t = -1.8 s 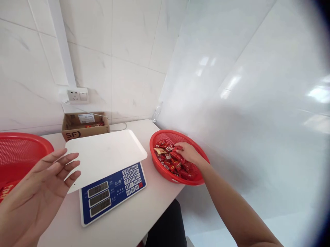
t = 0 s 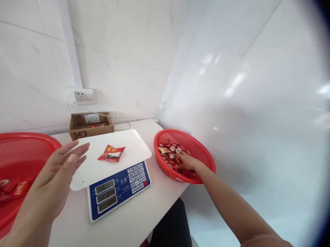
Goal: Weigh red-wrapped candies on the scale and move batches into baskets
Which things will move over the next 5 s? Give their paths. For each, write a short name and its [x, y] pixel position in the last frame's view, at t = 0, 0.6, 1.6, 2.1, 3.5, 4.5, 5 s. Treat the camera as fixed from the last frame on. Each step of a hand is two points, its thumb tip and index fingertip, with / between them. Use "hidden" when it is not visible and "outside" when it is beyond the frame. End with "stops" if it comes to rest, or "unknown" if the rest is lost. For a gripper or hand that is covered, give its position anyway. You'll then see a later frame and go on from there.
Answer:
dark red candy packet with white logo: hidden hidden hidden hidden [134, 150] [127, 155] [127, 155]
left hand: [77, 152]/[79, 142] [84, 154]/[84, 143] [82, 157]/[82, 144] [83, 157]/[81, 143] [68, 164]/[69, 146] [53, 167]/[53, 147] [52, 168]/[52, 147]
right hand: [178, 167]/[175, 157] [178, 165]/[179, 162] [180, 160]/[177, 146] [175, 149]/[175, 146] [128, 145]/[124, 135] [162, 169]/[160, 163] [163, 171]/[162, 165]

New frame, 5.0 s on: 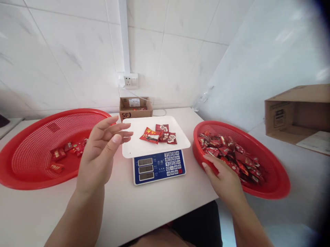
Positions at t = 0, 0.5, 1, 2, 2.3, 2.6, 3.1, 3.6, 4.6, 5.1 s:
left hand: [119, 134]/[117, 118] [122, 134]/[121, 119] [123, 135]/[123, 120] [128, 139]/[129, 122] [129, 139]/[129, 123] [121, 137]/[122, 121] [128, 139]/[128, 123] [128, 139]/[129, 122] unknown
right hand: [205, 163]/[202, 157] [216, 161]/[214, 152] [233, 152]/[229, 145] [161, 145]/[155, 140] [162, 142]/[155, 136] [207, 150]/[203, 143] [213, 159]/[210, 155] unknown

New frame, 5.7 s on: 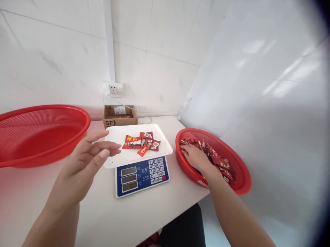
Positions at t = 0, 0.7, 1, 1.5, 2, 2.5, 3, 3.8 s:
small red and white candy packet: hidden hidden hidden [198, 142] [198, 142] [189, 142] [147, 135] [140, 135]
right hand: [184, 150]/[179, 147] [192, 153]/[190, 147] [193, 153]/[191, 149] [198, 145]/[196, 149] [197, 145]/[198, 144] [186, 145]/[189, 142] [152, 137]/[151, 128] [191, 169]/[186, 159]

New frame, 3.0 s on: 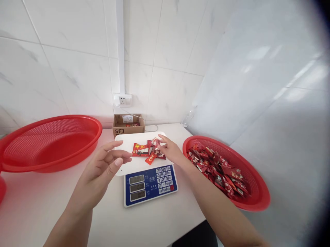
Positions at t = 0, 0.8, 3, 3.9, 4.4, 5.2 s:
left hand: [118, 158]/[119, 142] [119, 152]/[116, 141] unknown
right hand: [160, 145]/[158, 136] [200, 179]/[195, 169] stops

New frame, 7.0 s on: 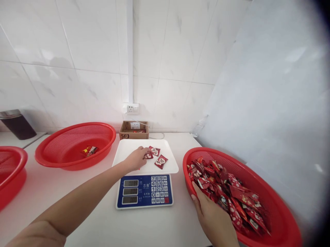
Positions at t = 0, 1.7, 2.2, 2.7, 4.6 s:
dark red candy packet with white logo: [161, 162] [142, 146] [98, 148] hidden hidden
small dark red candy packet: [148, 156] [91, 151] hidden hidden hidden
red plastic mesh basket: [77, 145] [77, 145] [77, 145] [75, 146] [64, 139]
left hand: [142, 159]/[150, 152] [139, 146]/[143, 144] [98, 139]/[94, 135] [105, 149]/[100, 146] [120, 157]/[124, 150]
right hand: [197, 195]/[193, 184] [196, 195]/[194, 184] [196, 196]/[193, 183] [196, 195]/[194, 184] [216, 162]/[215, 154]

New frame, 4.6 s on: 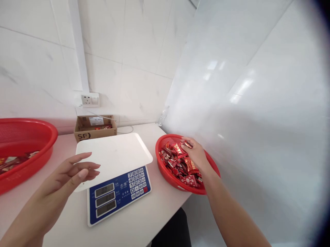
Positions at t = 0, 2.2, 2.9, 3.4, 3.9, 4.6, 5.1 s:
small maroon candy packet: [187, 144] [121, 161] stops
red packet with gold print: hidden [171, 140] [114, 171] [118, 174] [104, 165] [99, 168] [99, 168]
large dark red biscuit packet: hidden hidden [132, 189] [134, 195] [137, 172] [161, 151] hidden
left hand: [85, 168]/[89, 156] [87, 170]/[90, 161] [108, 170]/[109, 161] [106, 166]/[108, 171] [97, 163]/[94, 162] [93, 167]/[93, 155] [97, 168]/[96, 155]
right hand: [182, 145]/[180, 139] [175, 140]/[173, 143] [124, 177]/[123, 173] [124, 178]/[126, 182] [133, 160]/[133, 160] [163, 147]/[163, 141] [187, 168]/[186, 159]

